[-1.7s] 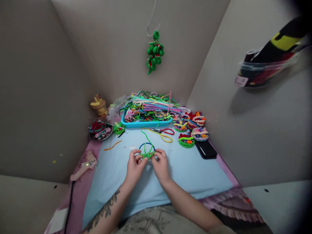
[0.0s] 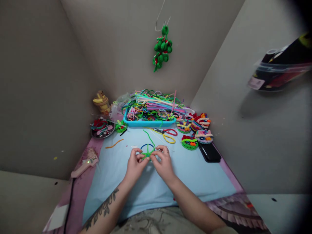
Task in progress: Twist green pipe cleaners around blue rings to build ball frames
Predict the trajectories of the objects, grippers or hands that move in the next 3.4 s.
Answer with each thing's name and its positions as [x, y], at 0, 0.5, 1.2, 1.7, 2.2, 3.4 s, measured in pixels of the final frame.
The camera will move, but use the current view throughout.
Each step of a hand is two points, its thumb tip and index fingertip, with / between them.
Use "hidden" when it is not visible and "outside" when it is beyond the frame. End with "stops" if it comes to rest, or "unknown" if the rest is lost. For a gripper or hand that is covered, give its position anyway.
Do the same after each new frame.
blue ring with green pipe cleaner spokes: [148, 151] [146, 151] [150, 158] [150, 156] [151, 150] [148, 154]
right hand: [153, 155]/[151, 155] [160, 152]/[155, 151] [152, 153]/[152, 154] [153, 154]/[154, 156] [156, 147]/[155, 152] [155, 155]/[151, 153]

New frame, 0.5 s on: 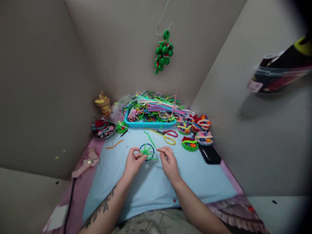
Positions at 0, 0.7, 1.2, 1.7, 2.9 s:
blue ring with green pipe cleaner spokes: [147, 152] [150, 158] [150, 157] [152, 151] [148, 155]
left hand: [147, 155]/[139, 151] [152, 163]/[148, 156] [152, 161]/[146, 154] [146, 154]/[142, 148] [148, 156]/[144, 153]
right hand: [160, 152]/[155, 151] [153, 154]/[152, 155] [154, 154]/[154, 157] [157, 148]/[155, 153] [156, 156]/[152, 153]

